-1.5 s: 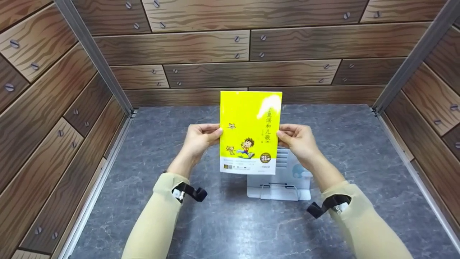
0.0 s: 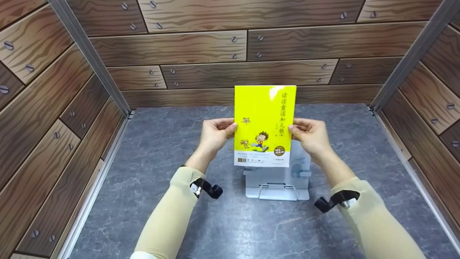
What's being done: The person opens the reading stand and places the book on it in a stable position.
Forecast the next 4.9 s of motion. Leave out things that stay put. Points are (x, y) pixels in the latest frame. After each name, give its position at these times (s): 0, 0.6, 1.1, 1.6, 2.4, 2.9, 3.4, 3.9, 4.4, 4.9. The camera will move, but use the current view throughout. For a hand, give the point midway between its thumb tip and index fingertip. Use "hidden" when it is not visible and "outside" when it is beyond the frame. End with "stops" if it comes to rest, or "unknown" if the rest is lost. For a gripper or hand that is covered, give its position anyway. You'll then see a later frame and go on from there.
yellow children's book: (264, 127) (272, 126) (277, 126) (280, 129) (280, 136) (280, 140) (280, 144) (278, 147) (279, 150) (279, 153)
left hand: (243, 126) (251, 127) (257, 129) (260, 131) (259, 136) (261, 140) (260, 143) (259, 146) (260, 148) (260, 151)
right hand: (293, 127) (300, 127) (306, 128) (309, 130) (308, 137) (308, 141) (309, 145) (308, 147) (309, 151) (308, 153)

